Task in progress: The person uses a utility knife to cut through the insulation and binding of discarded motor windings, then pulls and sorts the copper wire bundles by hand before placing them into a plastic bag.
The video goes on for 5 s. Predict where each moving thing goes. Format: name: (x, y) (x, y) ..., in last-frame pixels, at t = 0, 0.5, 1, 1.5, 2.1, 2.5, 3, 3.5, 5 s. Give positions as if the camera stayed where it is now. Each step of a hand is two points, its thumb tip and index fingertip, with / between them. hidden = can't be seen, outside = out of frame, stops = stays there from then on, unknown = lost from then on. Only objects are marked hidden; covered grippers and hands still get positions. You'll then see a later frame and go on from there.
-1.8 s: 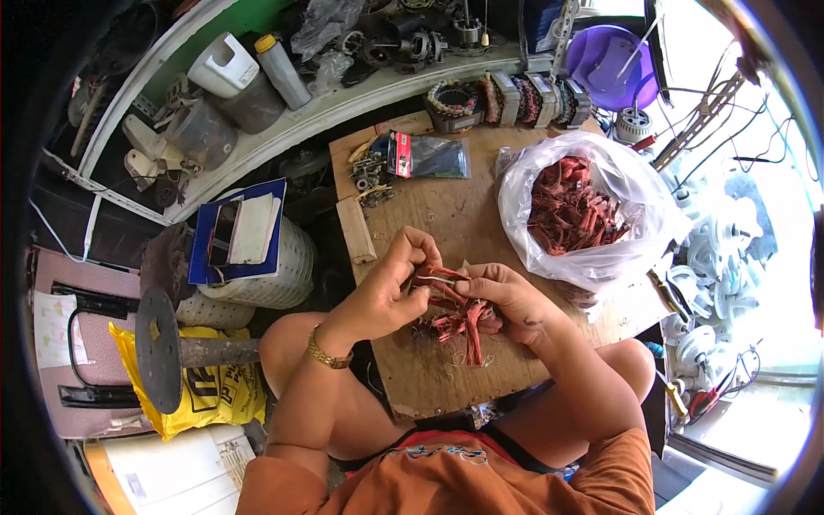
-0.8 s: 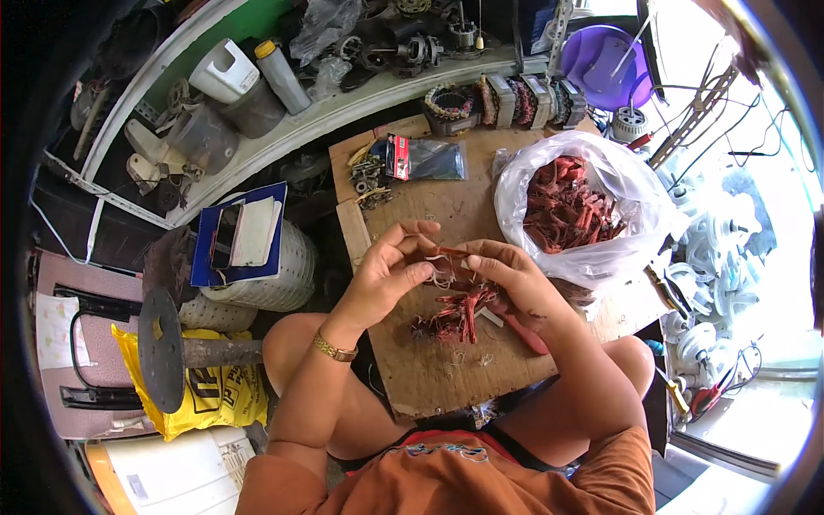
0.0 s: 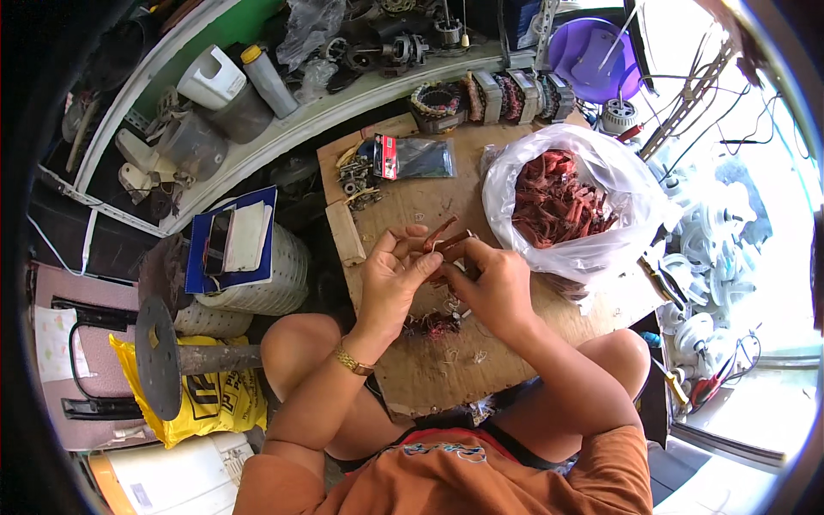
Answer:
loose copper wire bundle with white string: (447, 251) (442, 256) (437, 264) (444, 264) (439, 267) (434, 264) (439, 283) (434, 279) (446, 276)
left hand: (434, 255)/(422, 232) (400, 231)/(407, 217) (413, 238)/(420, 224) (423, 253)/(420, 235) (422, 254)/(416, 220) (416, 255)/(423, 236) (446, 281)/(444, 251) (445, 289)/(449, 251) (438, 273)/(437, 260)
right hand: (448, 272)/(453, 256) (472, 254)/(471, 252) (445, 265)/(434, 257) (454, 265)/(447, 262) (451, 267)/(440, 268) (461, 250)/(450, 249) (446, 274)/(446, 278) (446, 276)/(451, 273) (474, 235)/(459, 253)

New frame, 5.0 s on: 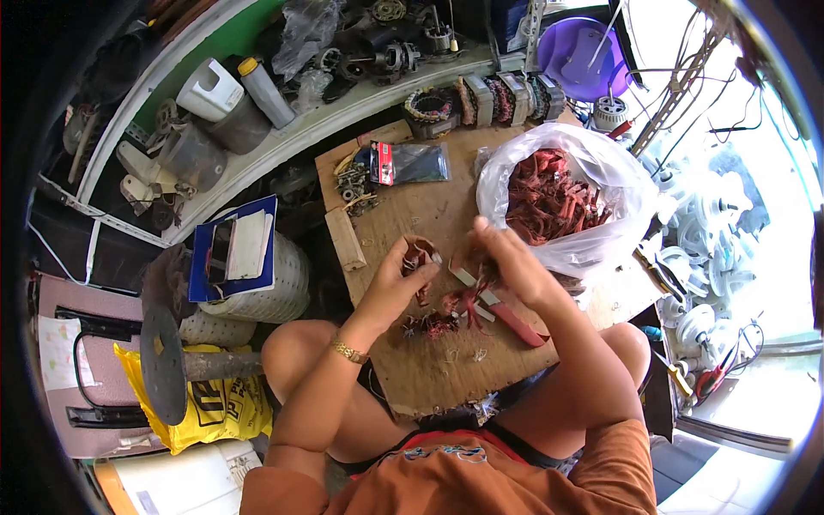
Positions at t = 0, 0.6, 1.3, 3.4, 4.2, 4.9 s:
loose copper wire bundle with white string: (444, 274) (442, 265) (438, 263) (450, 250) (452, 237) (498, 235)
left hand: (437, 272)/(435, 259) (425, 250)/(434, 250) (434, 253)/(433, 255) (370, 224)/(369, 229) (441, 251)/(429, 233) (436, 309)/(465, 283)
right hand: (469, 233)/(456, 252) (438, 265)/(447, 265) (442, 271)/(440, 267) (473, 233)/(483, 242) (474, 224)/(483, 234) (515, 215)/(511, 211)

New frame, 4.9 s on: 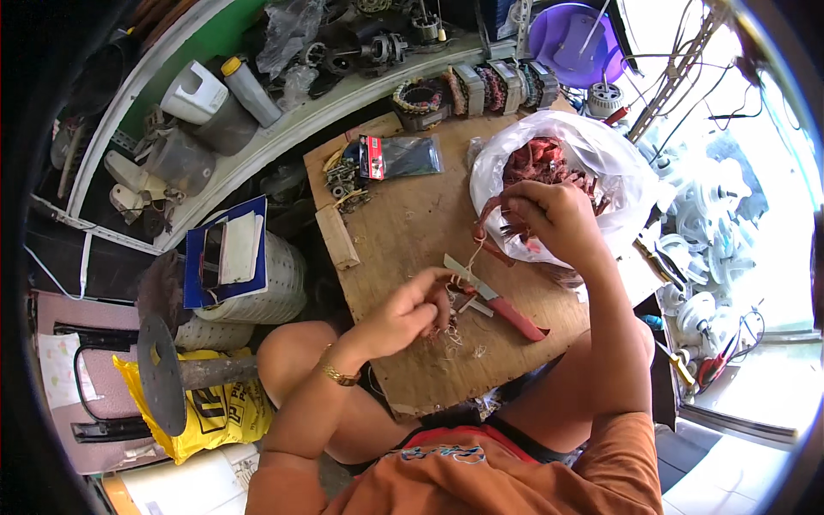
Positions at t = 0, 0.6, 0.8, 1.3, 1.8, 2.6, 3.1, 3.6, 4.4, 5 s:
loose copper wire bundle with white string: (492, 229) (460, 252) (474, 266) (447, 276) (431, 256) (430, 249) (432, 253) (484, 272) (477, 240) (469, 279)
left hand: (431, 308)/(459, 280) (354, 244)/(368, 230) (383, 245)/(390, 239) (426, 262)/(431, 256) (417, 253)/(426, 253) (413, 256)/(431, 240) (421, 256)/(425, 250) (437, 214)/(440, 203) (476, 248)/(469, 207) (455, 277)/(454, 267)
right hand: (509, 208)/(505, 204) (478, 234)/(481, 230) (467, 245)/(471, 229) (440, 261)/(440, 261) (442, 261)/(450, 248) (447, 264)/(442, 250) (446, 263)/(449, 249) (494, 300)/(498, 289) (499, 212)/(483, 214) (474, 247)/(473, 246)

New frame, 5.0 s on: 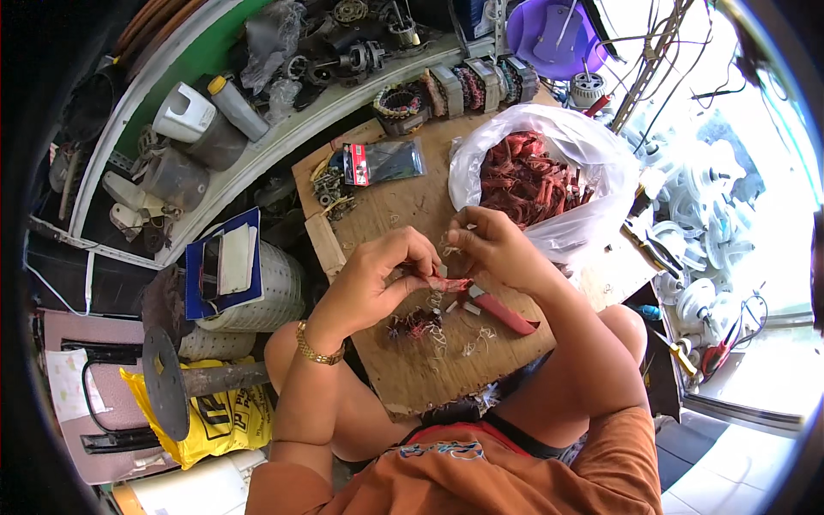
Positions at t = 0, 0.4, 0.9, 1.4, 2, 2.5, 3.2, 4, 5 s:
loose copper wire bundle with white string: (444, 277) (425, 246) (459, 257) (435, 239) (433, 232) (437, 230) (399, 231) (520, 165) hidden
left hand: (429, 276)/(425, 266) (417, 243)/(407, 234) (455, 252)/(444, 243) (421, 238)/(414, 232) (431, 241)/(431, 224) (434, 224)/(432, 211) (397, 225)/(389, 222) (497, 146)/(498, 141) (434, 283)/(432, 261)
right hand: (450, 245)/(450, 244) (442, 262)/(432, 209) (558, 177)/(557, 149) (477, 208)/(483, 188) (439, 244)/(445, 236) (452, 220)/(447, 229) (437, 257)/(434, 251) (528, 174)/(521, 173) (508, 250)/(491, 237)

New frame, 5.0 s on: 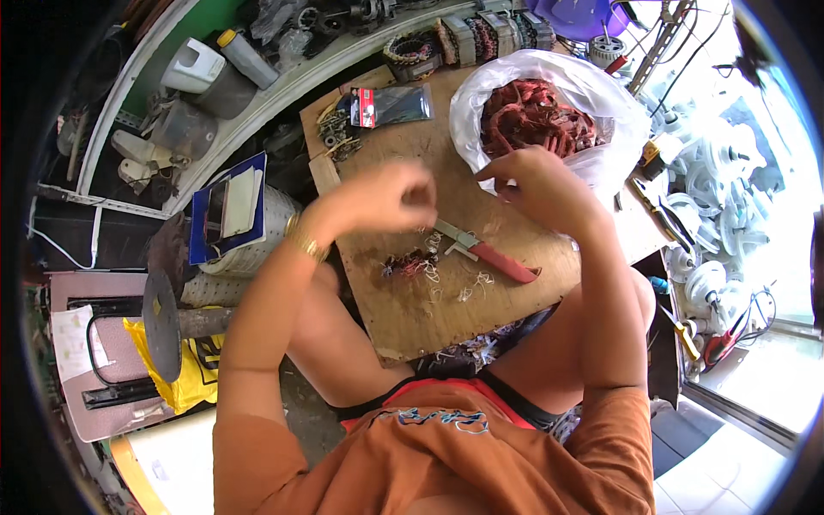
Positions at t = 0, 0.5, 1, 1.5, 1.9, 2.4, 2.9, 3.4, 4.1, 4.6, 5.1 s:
red-handled utility knife: (482, 251) (482, 251) (482, 251) (482, 251) (482, 251) (472, 241) (462, 232) (375, 202) (373, 199) (398, 191) (426, 230)
tied dark copper winding bundle: (411, 264) (370, 207) (380, 210) (400, 208) (386, 216) (377, 206) (325, 201) (356, 205) (348, 220) (342, 208) (329, 205)
left hand: (425, 218)/(425, 197) (360, 206)/(367, 191) (366, 201)/(384, 186) (414, 237)/(404, 194) (389, 233)/(397, 208) (388, 218)/(397, 191) (327, 196)/(341, 179) (362, 204)/(363, 183) (365, 207)/(364, 188) (351, 200)/(351, 175) (324, 194)/(331, 177)
right hand: (502, 186)/(485, 172) (411, 197)/(407, 188) (389, 215)/(388, 204) (417, 178)/(408, 192) (479, 136)/(489, 140) (416, 203)/(420, 185) (479, 251)/(482, 229) (383, 219)/(377, 175) (378, 216)/(370, 181) (396, 178)/(381, 181) (425, 215)/(422, 186)

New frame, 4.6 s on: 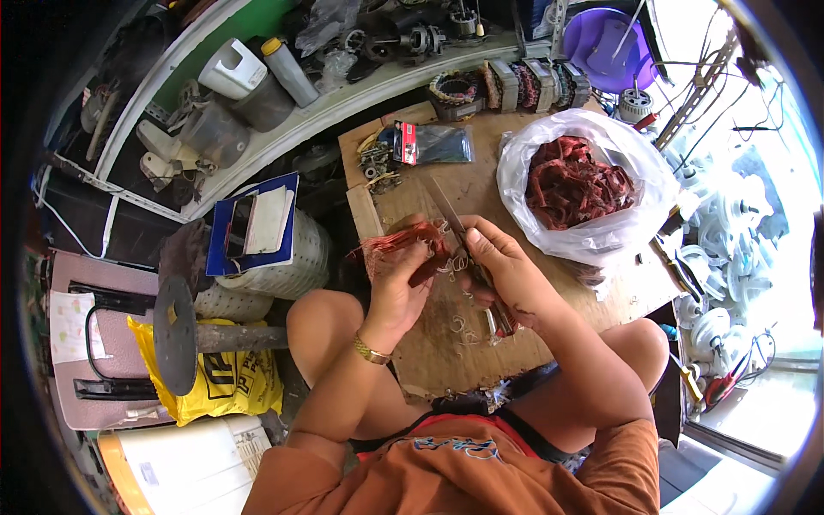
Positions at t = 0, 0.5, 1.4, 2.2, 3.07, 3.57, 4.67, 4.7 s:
red-handled utility knife: (463, 242) (475, 278) (475, 278) (475, 278) (475, 278) (475, 278) (555, 162) (555, 167)
white plastic bag of copper wire: (586, 187) (586, 187) (586, 187) (586, 187) (586, 192) (513, 163) (525, 188) (525, 188)
tied dark copper winding bundle: (406, 251) (384, 243) (391, 241) (370, 188) hidden hidden hidden hidden
white string and insulation scraps: (476, 324) (476, 324) (476, 324) (476, 324) (476, 324) (476, 324) (515, 378) (514, 384)
left hand: (417, 245)/(416, 218) (381, 231)/(387, 214) (395, 229)/(403, 216) (386, 172)/(390, 160) (516, 114)/(523, 115) (413, 174)/(411, 151) (498, 374)/(511, 333) (492, 381)/(504, 338)
right hand: (466, 230)/(446, 229) (477, 264)/(476, 235) (466, 248)/(470, 241) (492, 282)/(487, 257) (641, 220)/(671, 186) (540, 238)/(536, 216) (551, 171)/(557, 151) (549, 177)/(555, 157)

